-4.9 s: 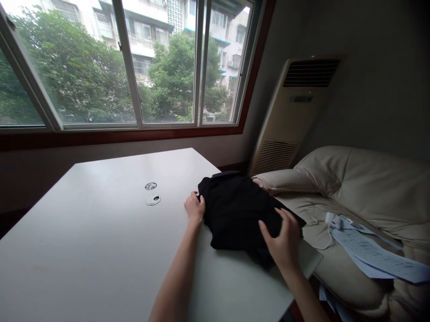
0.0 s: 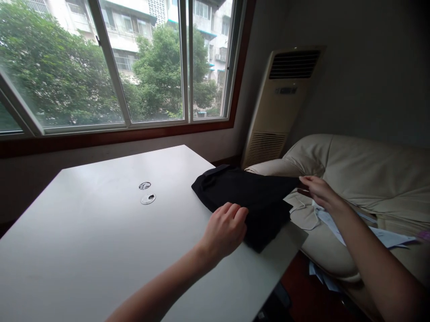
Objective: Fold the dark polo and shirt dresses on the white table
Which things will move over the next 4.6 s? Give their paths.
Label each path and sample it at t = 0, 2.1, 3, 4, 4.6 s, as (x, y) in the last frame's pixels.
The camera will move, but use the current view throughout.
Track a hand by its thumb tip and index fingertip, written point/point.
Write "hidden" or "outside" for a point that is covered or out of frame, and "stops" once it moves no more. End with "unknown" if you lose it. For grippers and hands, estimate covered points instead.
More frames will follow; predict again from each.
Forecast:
black polo dress with striped sleeve: (247, 197) (250, 215) (251, 210) stops
left hand: (242, 222)/(249, 219) (207, 194)/(199, 186) (121, 253)/(113, 232) (123, 254)/(124, 244) (116, 258)/(119, 255)
right hand: (299, 178)/(300, 181) (286, 198)/(288, 194) (168, 225)/(164, 206) (168, 231)/(165, 218) (271, 250)/(238, 226)

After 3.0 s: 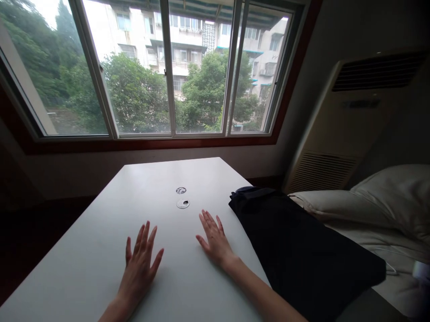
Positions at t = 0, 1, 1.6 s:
left hand: (158, 250)/(156, 229) (158, 252)/(159, 242) (155, 253)/(156, 252)
right hand: (199, 237)/(198, 216) (199, 244)/(197, 229) (335, 320)/(283, 267)

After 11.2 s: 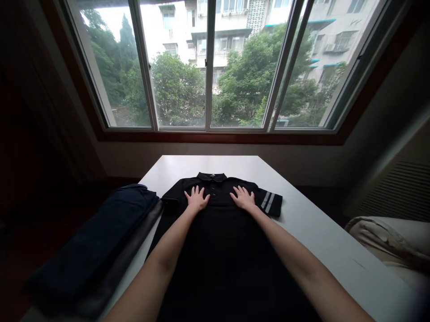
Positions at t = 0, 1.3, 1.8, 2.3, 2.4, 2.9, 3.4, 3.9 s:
black polo dress with striped sleeve: (220, 259) (222, 246) stops
right hand: (231, 193)/(234, 188) (276, 197)/(284, 199) (280, 196)/(284, 199) (280, 197)/(284, 199) (280, 197)/(284, 199) (276, 196)/(286, 198) (275, 183)/(275, 186) (243, 199)/(242, 194)

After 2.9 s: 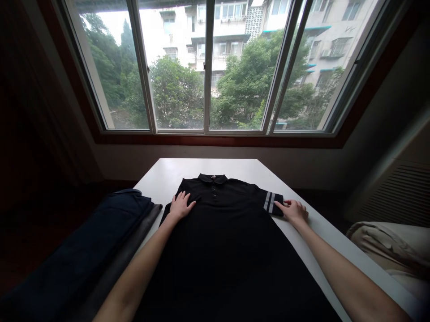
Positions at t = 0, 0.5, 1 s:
right hand: (275, 201)/(285, 203) (274, 188)/(274, 191) (241, 205)/(240, 200)

